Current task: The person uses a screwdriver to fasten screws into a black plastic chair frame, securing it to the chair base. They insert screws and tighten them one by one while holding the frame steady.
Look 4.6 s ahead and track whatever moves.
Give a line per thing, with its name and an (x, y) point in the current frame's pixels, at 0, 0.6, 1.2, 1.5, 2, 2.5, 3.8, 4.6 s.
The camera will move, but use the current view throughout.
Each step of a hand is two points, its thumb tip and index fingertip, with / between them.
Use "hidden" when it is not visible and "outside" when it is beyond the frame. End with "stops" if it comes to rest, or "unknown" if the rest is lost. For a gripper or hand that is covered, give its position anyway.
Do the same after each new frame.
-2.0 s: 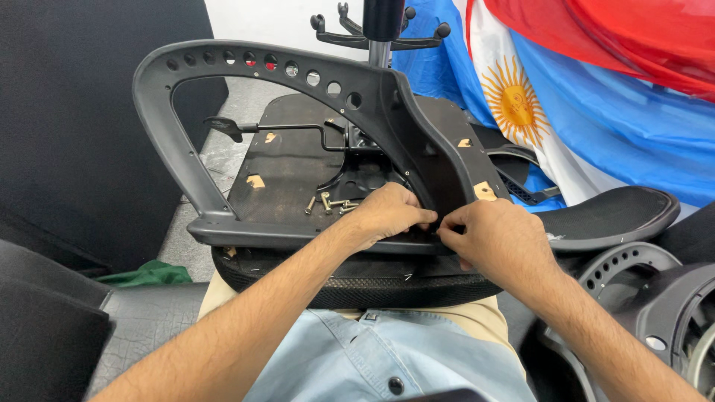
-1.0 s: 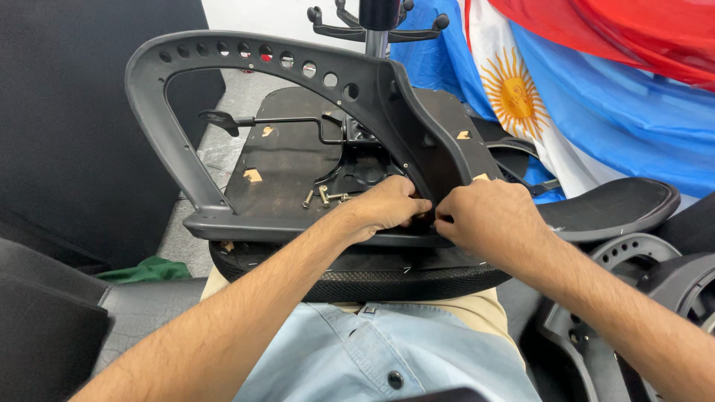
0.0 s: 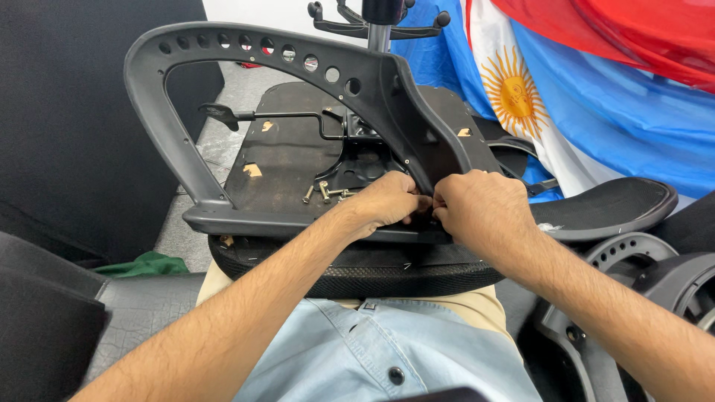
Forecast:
black-handled screwdriver: hidden hidden hidden (485, 217) (481, 204) (496, 185) (534, 232) (518, 220)
left hand: (431, 204)/(432, 210) (430, 220)/(429, 212) (433, 223)/(430, 209) (432, 223)/(428, 213) (433, 222)/(433, 211) (434, 221)/(433, 207) (433, 208)/(434, 206) (435, 208)/(431, 210)
right hand: (439, 210)/(445, 208) (442, 210)/(447, 210) (439, 212)/(440, 208) (519, 164)/(518, 151) (466, 215)/(460, 197) (504, 191)/(494, 207) (490, 236)/(513, 207) (467, 229)/(468, 213)

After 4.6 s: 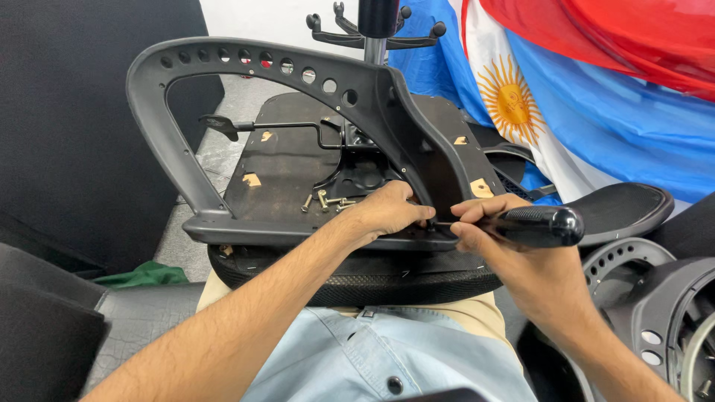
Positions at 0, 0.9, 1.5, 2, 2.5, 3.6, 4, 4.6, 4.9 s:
black-handled screwdriver: (512, 227) (506, 202) (517, 230) (513, 224) (500, 212) (501, 205) (495, 221) (509, 225) (507, 221)
right hand: (462, 236)/(464, 220) (477, 227)/(462, 200) (462, 243)/(466, 224) (464, 245)/(459, 221) (462, 235)/(478, 214) (465, 222)/(470, 203) (458, 239)/(461, 214) (463, 237)/(462, 215) (466, 236)/(481, 205)

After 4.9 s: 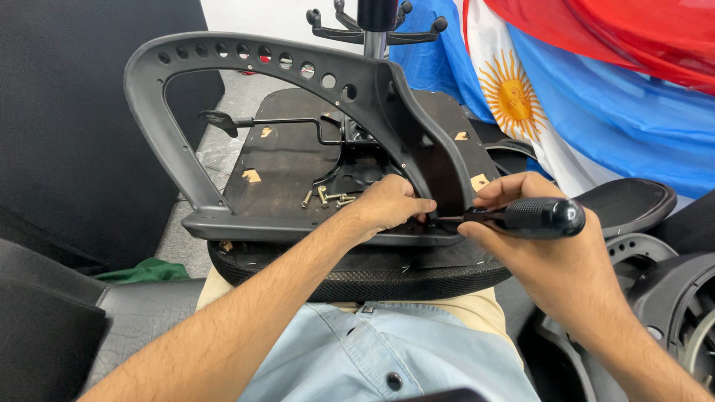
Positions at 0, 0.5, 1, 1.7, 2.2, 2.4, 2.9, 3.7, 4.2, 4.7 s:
black-handled screwdriver: (509, 218) (512, 220) (504, 209) (511, 211) (515, 224) (517, 227) (519, 213) (521, 218) (522, 218) (529, 221)
left hand: (432, 208)/(424, 216) (433, 209)/(426, 216) (432, 208)/(427, 215) (432, 209)/(427, 216) (433, 208)/(427, 211) (430, 210)/(411, 220) (422, 192)/(420, 194) (428, 189)/(421, 202) (427, 187)/(422, 213) (426, 184)/(415, 200)
right hand: (467, 232)/(483, 202) (467, 234)/(492, 217) (472, 231)/(473, 208) (471, 229)/(489, 194) (469, 237)/(470, 215) (465, 237)/(469, 209) (475, 232)/(483, 210) (479, 237)/(475, 210) (469, 226)/(499, 229) (483, 235)/(494, 227)

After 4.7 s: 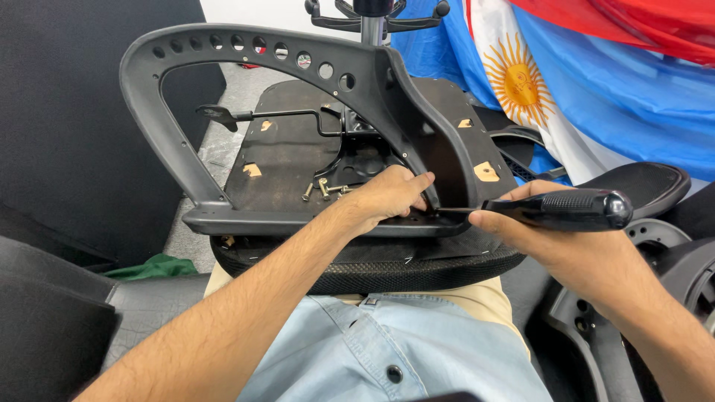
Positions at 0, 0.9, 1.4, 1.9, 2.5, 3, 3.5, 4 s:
black-handled screwdriver: (536, 210) (538, 206) (549, 198) (590, 184) (652, 153) (521, 180) (450, 191) (577, 129)
left hand: (429, 175)/(418, 192) (428, 176)/(420, 192) (430, 185)/(423, 198) (427, 210)/(425, 210) (429, 207)/(424, 216) (429, 179)/(427, 193) (430, 182)/(431, 201) (431, 185)/(424, 195)
right hand: (489, 225)/(500, 217) (487, 221)/(495, 204) (504, 222)/(496, 197) (520, 188)/(524, 183) (620, 119)/(590, 141) (483, 192)/(489, 198) (446, 209)/(452, 208) (559, 150)/(559, 131)

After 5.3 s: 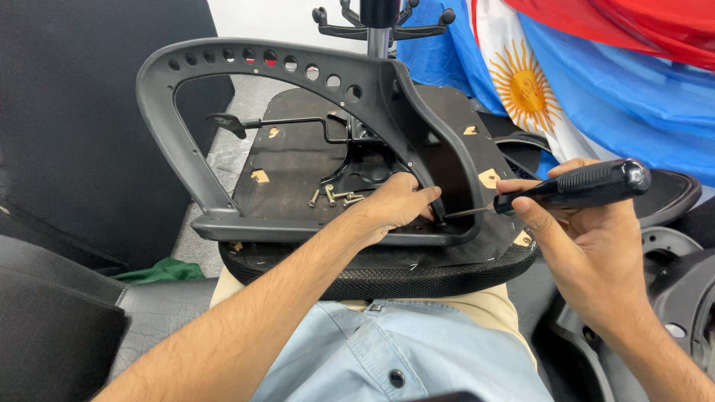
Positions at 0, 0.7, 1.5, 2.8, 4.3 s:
black-handled screwdriver: (550, 193) (539, 205) stops
right hand: (524, 208)/(556, 178) (511, 227)/(510, 205) (514, 225)/(498, 196) (493, 215)/(510, 202) (506, 224)/(502, 206)

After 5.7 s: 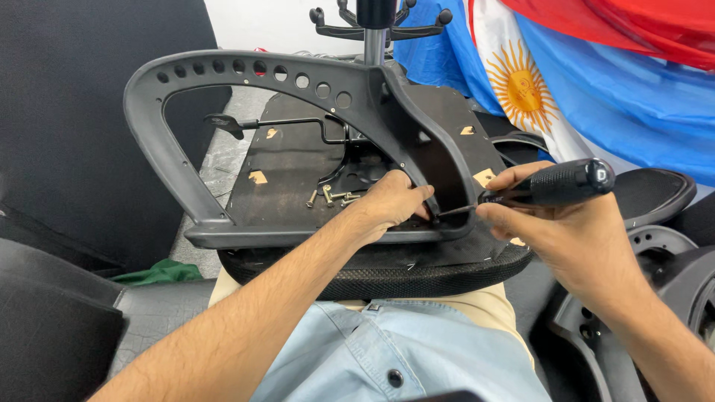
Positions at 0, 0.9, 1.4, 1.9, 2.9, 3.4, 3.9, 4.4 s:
black-handled screwdriver: (527, 192) (518, 192) (531, 195) (530, 211) (525, 195) (521, 198) (521, 196) (509, 192)
left hand: (431, 191)/(435, 196) (426, 193)/(429, 200) (427, 192)/(427, 199) (426, 193)/(430, 197) (425, 189)/(428, 194) (422, 189)/(422, 198) stops
right hand: (485, 211)/(489, 189) (483, 213)/(500, 201) (499, 210)/(498, 197) (500, 233)/(494, 214) (479, 211)/(494, 196) (492, 221)/(486, 192) (485, 216)/(499, 194) (484, 217)/(477, 185)

